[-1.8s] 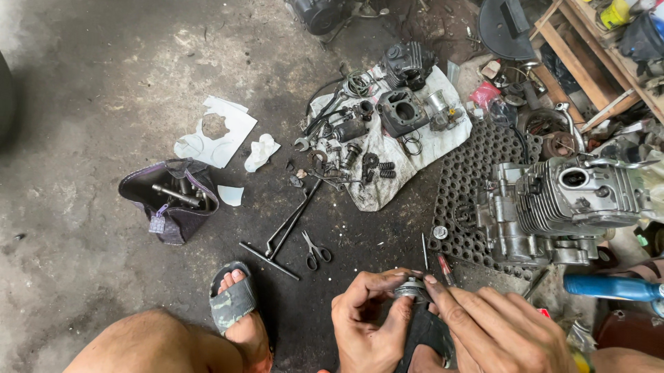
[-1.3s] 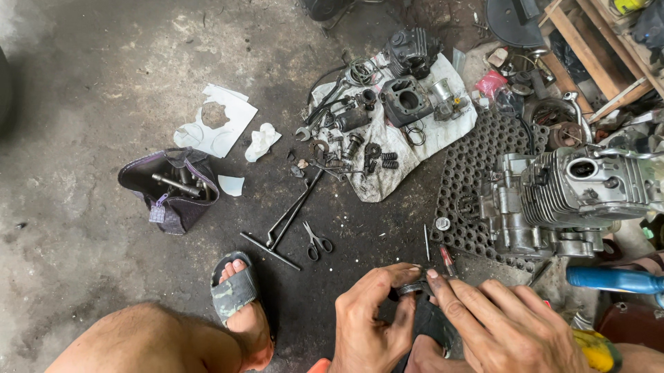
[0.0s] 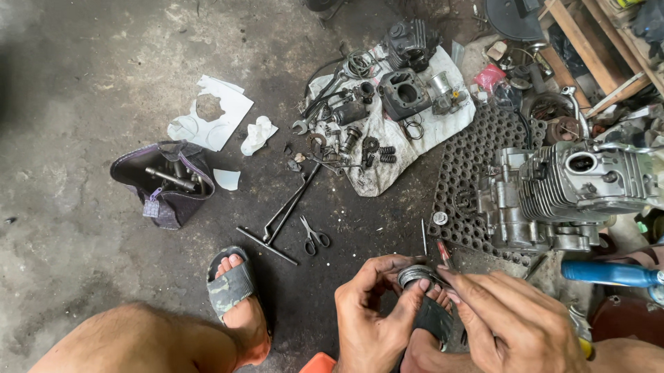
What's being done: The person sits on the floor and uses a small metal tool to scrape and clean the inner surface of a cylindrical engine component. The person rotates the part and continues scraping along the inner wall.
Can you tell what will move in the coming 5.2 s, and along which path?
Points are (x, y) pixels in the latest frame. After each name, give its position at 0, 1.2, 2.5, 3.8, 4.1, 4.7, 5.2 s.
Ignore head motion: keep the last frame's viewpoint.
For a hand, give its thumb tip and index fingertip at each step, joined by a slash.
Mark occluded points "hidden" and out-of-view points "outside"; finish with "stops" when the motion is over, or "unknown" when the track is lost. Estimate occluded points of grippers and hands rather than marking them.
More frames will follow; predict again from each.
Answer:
small grooved cylindrical metal engine part: (415, 277) (420, 283) (420, 293) stops
yellow-handled metal scraping tool: (583, 347) (601, 357) (591, 341) (598, 345) (612, 353) (590, 356) (606, 362)
left hand: (426, 282)/(412, 265) (432, 284)/(426, 268) (419, 287)/(431, 283) (418, 287)/(434, 284) (422, 288)/(427, 285) (421, 292)/(427, 283) (423, 291)/(420, 282)
right hand: (459, 294)/(450, 274) (468, 296)/(451, 271) (469, 306)/(443, 283) (471, 310)/(448, 286) (474, 312)/(455, 290) (456, 312)/(444, 288) (464, 311)/(442, 284)

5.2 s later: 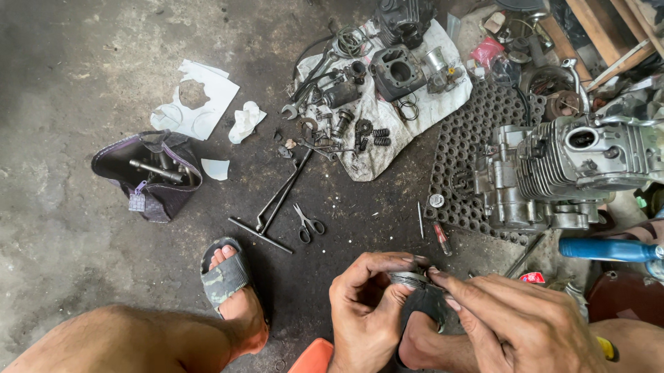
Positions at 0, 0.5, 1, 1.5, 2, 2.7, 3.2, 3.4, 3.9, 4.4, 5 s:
small grooved cylindrical metal engine part: (408, 279) (405, 277) (407, 275) (408, 275) (408, 280) (416, 282) (419, 284) (416, 283) (412, 278) (413, 281) (422, 284)
yellow-handled metal scraping tool: (604, 348) (593, 348) (608, 342) (609, 341) (598, 349) (605, 344) (626, 347) (622, 343) (602, 347) (608, 350) (611, 350)
left hand: (413, 279)/(410, 269) (409, 275)/(409, 265) (416, 276)/(413, 264) (414, 276)/(413, 263) (413, 280)/(415, 270) (413, 278)/(424, 271) (415, 281)/(428, 275) (414, 276)/(424, 274) (417, 282)/(414, 258) (408, 275)/(424, 268) (418, 277)/(433, 271)
right hand: (456, 298)/(433, 270) (473, 306)/(435, 269) (473, 289)/(439, 269) (469, 290)/(437, 265) (449, 300)/(432, 271) (460, 301)/(438, 274) (474, 308)/(443, 276) (468, 305)/(439, 272) (456, 303)/(438, 274) (459, 302)/(440, 278) (462, 306)/(443, 280)

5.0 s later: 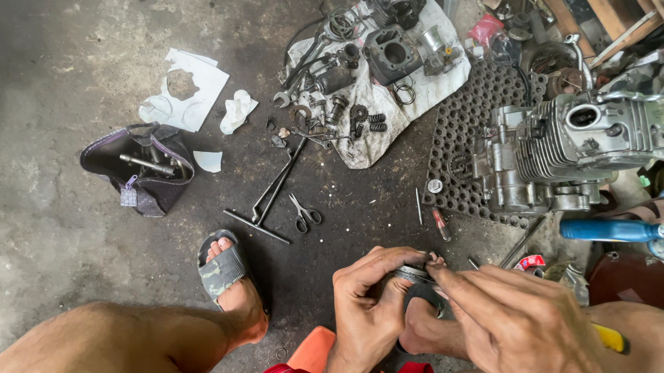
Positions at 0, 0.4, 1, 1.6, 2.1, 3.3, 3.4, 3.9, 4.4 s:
yellow-handled metal scraping tool: (607, 337) (607, 335) (618, 325) (625, 355) (621, 322) (618, 327) (610, 330) (624, 341) (594, 340)
left hand: (409, 267)/(424, 260) (396, 274)/(427, 259) (405, 271)/(421, 262) (399, 279)/(418, 260) (407, 269)/(419, 265) (390, 280)/(422, 262) (391, 282)/(426, 263) (392, 282)/(429, 261) (410, 271)/(408, 254)
right hand: (455, 294)/(435, 269) (452, 288)/(435, 266) (464, 293)/(440, 271) (463, 293)/(447, 270) (464, 290)/(442, 267) (473, 297)/(447, 274) (471, 301)/(443, 275) (479, 299)/(443, 273) (444, 292)/(427, 255)

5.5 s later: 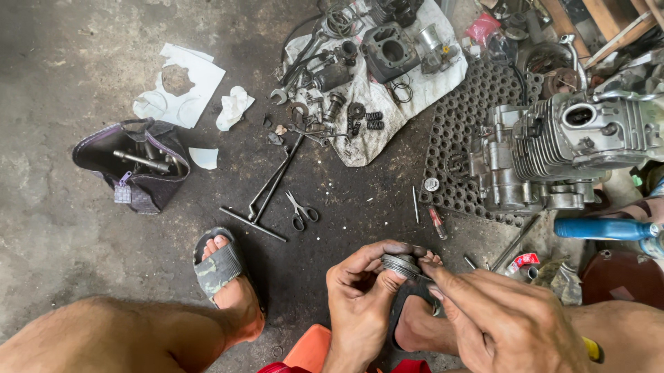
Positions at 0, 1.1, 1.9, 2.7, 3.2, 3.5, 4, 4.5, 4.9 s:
small grooved cylindrical metal engine part: (400, 266) (393, 264) (404, 267) (406, 272) (415, 273) (404, 264) (411, 266) (424, 279) (416, 271)
yellow-handled metal scraping tool: (590, 349) (569, 347) (609, 347) (597, 348) (627, 341) (446, 259) (438, 268) (468, 272) (465, 278)
left hand: (406, 267)/(408, 252) (397, 264)/(399, 248) (407, 263)/(413, 254) (404, 266)/(413, 259) (405, 270)/(427, 259) (404, 264)/(409, 249) (415, 272)/(411, 247) (433, 279)/(432, 257) (422, 270)/(425, 253)
right hand: (443, 294)/(429, 264) (440, 294)/(425, 269) (453, 297)/(428, 262) (445, 291)/(426, 262) (458, 293)/(438, 265) (455, 275)/(443, 246) (452, 284)/(434, 240) (487, 262)/(476, 242) (471, 291)/(457, 257)

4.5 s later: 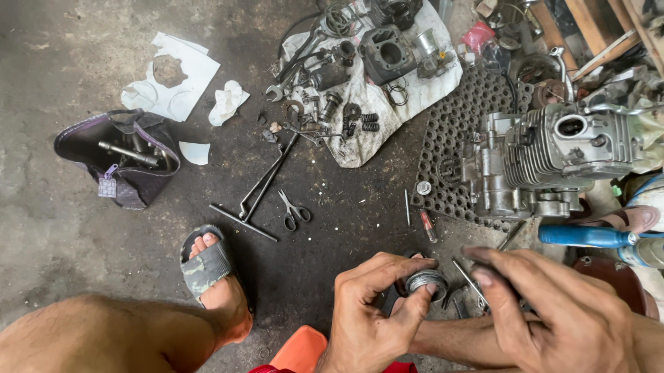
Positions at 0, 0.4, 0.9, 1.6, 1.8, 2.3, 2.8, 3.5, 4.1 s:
small grooved cylindrical metal engine part: (424, 285) (417, 277) (415, 273) (408, 271) (409, 272) (410, 275) (407, 277) (411, 279) (412, 280)
yellow-handled metal scraping tool: (469, 280) (464, 285) (442, 278) (438, 277) stops
left hand: (433, 286)/(433, 263) (423, 276)/(426, 258) (418, 272)/(418, 258) (414, 273)/(401, 268) (415, 274)/(399, 271) (415, 277)/(401, 274) (413, 279)/(399, 274) (419, 280)/(407, 270) (419, 281)/(406, 278)
right hand: (488, 270)/(477, 249) (469, 298)/(455, 263) (450, 296)/(446, 269) (445, 292)/(443, 270) (442, 291)/(441, 270) (444, 293)/(435, 267) (440, 298)/(438, 267) (445, 294)/(439, 265) (447, 297)/(434, 263)

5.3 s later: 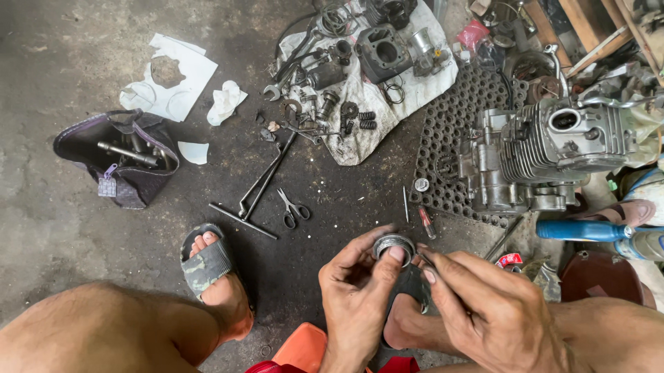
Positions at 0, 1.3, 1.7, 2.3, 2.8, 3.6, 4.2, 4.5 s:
small grooved cylindrical metal engine part: (393, 251) (408, 269) (410, 271) (414, 256) (441, 274) (433, 276) (413, 262) (416, 263)
yellow-handled metal scraping tool: (426, 260) (428, 266) (438, 269) (457, 275) (472, 279) (459, 279) (453, 276) (449, 271)
left hand: (399, 252)/(396, 230) (418, 269)/(411, 259) (417, 270)/(420, 257) (417, 255)/(414, 237) (441, 274)/(437, 250) (440, 277)/(434, 253) (417, 262)/(414, 242) (420, 264)/(416, 242)
right hand: (432, 276)/(426, 251) (443, 278)/(426, 250) (442, 283)/(427, 253) (448, 277)/(437, 232) (475, 294)/(479, 274) (468, 296)/(468, 278) (467, 291)/(463, 273) (462, 288)/(457, 273)

